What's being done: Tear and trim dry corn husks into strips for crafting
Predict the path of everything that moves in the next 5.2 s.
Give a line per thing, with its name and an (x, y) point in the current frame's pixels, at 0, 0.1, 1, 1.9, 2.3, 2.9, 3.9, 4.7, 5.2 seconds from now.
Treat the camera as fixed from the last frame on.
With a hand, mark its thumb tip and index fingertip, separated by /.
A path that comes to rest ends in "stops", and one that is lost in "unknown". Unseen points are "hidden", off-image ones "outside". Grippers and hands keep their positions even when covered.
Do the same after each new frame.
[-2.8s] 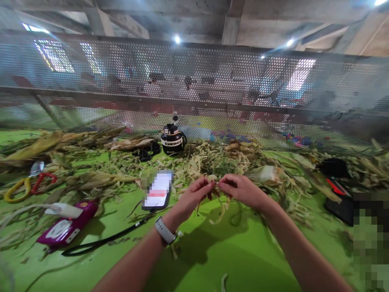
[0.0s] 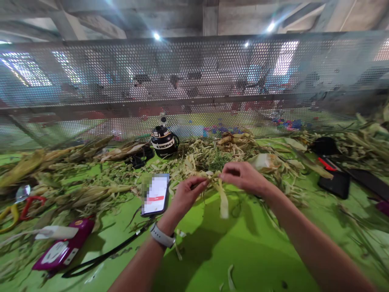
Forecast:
knotted corn husk strips: (215, 178) (217, 181) (217, 190) (212, 184) (213, 181) (214, 185) (216, 190) (212, 182) (214, 182)
left hand: (210, 183)/(211, 184) (213, 188)/(213, 187) (220, 194)/(219, 195) (207, 183)/(205, 180) (209, 183)/(209, 185) (215, 192)/(215, 189) (221, 195)/(219, 201) (210, 182)/(204, 193) (216, 189)/(214, 188)
right hand: (218, 177)/(223, 183) (217, 172)/(221, 177) (206, 177)/(211, 183) (215, 190)/(215, 190) (217, 183)/(217, 182) (213, 177)/(215, 186) (207, 182)/(210, 188) (215, 181)/(222, 185) (215, 172)/(218, 173)

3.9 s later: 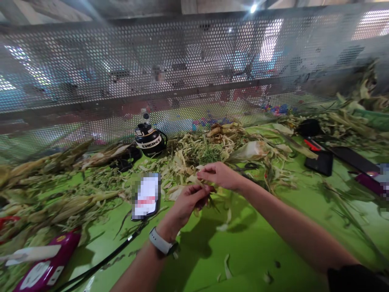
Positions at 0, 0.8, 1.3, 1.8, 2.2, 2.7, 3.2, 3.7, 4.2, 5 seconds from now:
knotted corn husk strips: (207, 184) (202, 177) (205, 176) (201, 174) (200, 174) (204, 175) (199, 174) (198, 175) (198, 175) (202, 176)
left hand: (212, 189)/(212, 195) (200, 176)/(196, 188) (206, 183)/(206, 182) (201, 180)/(198, 179) (200, 179)/(198, 182) (201, 179)/(200, 178) (198, 175)/(199, 178) (197, 174)/(197, 175) (197, 176)/(195, 181) (203, 180)/(202, 184)
right hand: (196, 177)/(201, 183) (205, 175)/(213, 178) (205, 165)/(208, 167) (205, 177)/(204, 181) (204, 176)/(210, 184) (206, 172)/(208, 178) (201, 178)/(203, 175) (200, 179)/(200, 179) (200, 177)/(201, 178) (203, 175)/(207, 178)

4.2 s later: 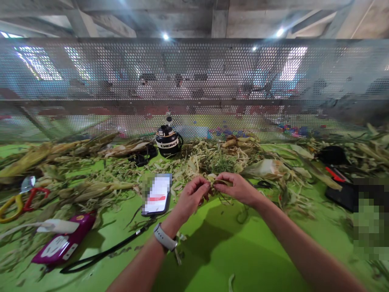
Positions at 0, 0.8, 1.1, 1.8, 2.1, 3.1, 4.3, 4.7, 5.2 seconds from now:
left hand: (211, 184)/(208, 189) (217, 189)/(214, 193) (213, 185)/(212, 186) (217, 189)/(213, 192) (214, 189)/(211, 194) (215, 186)/(212, 187) (216, 188)/(210, 195) (213, 185)/(211, 180) (211, 184)/(209, 183)
right hand: (214, 186)/(214, 187) (216, 184)/(220, 188) (215, 182)/(220, 186) (214, 180)/(214, 185) (214, 178)/(217, 180) (220, 175)/(214, 172) (218, 183)/(221, 188) (219, 180)/(222, 184) (218, 178)/(222, 185)

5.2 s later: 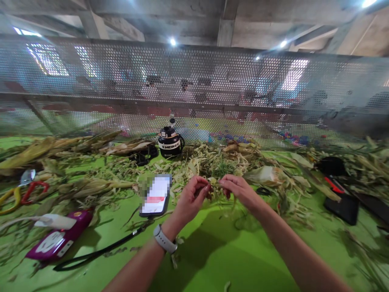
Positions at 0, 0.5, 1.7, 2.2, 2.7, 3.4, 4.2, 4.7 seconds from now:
left hand: (211, 188)/(208, 186) (211, 191)/(211, 188) (212, 196)/(216, 188) (210, 187)/(214, 191) (214, 189)/(216, 196) (212, 186)/(213, 196) (205, 190)/(213, 180) (213, 189)/(213, 181)
right hand: (218, 182)/(221, 189) (215, 186)/(214, 189) (219, 179)/(222, 183) (221, 192)/(212, 193) (226, 181)/(220, 179) (217, 193)/(223, 193) (239, 173)/(237, 167) (220, 187)/(216, 181)

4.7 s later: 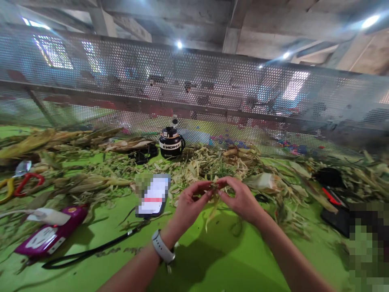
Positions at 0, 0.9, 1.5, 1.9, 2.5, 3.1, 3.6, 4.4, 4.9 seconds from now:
left hand: (213, 193)/(213, 185) (211, 191)/(207, 184) (211, 190)/(204, 186) (210, 190)/(205, 184) (210, 190)/(212, 194) (208, 191)/(210, 189) (205, 191)/(207, 190) (209, 191)/(210, 187) (210, 191)/(213, 188)
right hand: (220, 191)/(216, 184) (217, 192)/(212, 190) (216, 193)/(212, 191) (217, 191)/(213, 190) (218, 193)/(214, 190) (219, 188)/(218, 187) (213, 194)/(212, 196) (215, 192)/(213, 193) (220, 189)/(216, 186)

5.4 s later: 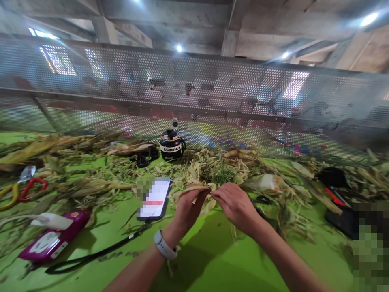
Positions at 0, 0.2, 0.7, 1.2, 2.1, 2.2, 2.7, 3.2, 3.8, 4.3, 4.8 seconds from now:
left hand: (207, 192)/(210, 190) (209, 194)/(212, 192) (208, 191)/(210, 189) (205, 188)/(204, 182) (211, 193)/(212, 196) (213, 194)/(213, 198) (214, 199)/(211, 200) (213, 201)/(207, 202) (213, 201)/(210, 200) (210, 193)/(207, 199) (212, 198)/(211, 197)
right hand: (215, 198)/(212, 198) (220, 195)/(215, 192) (219, 192)/(217, 193) (214, 194)/(215, 191) (216, 193)/(214, 193) (217, 192)/(215, 193) (218, 190)/(217, 195) (216, 195)/(215, 194) (215, 194)/(217, 198) stops

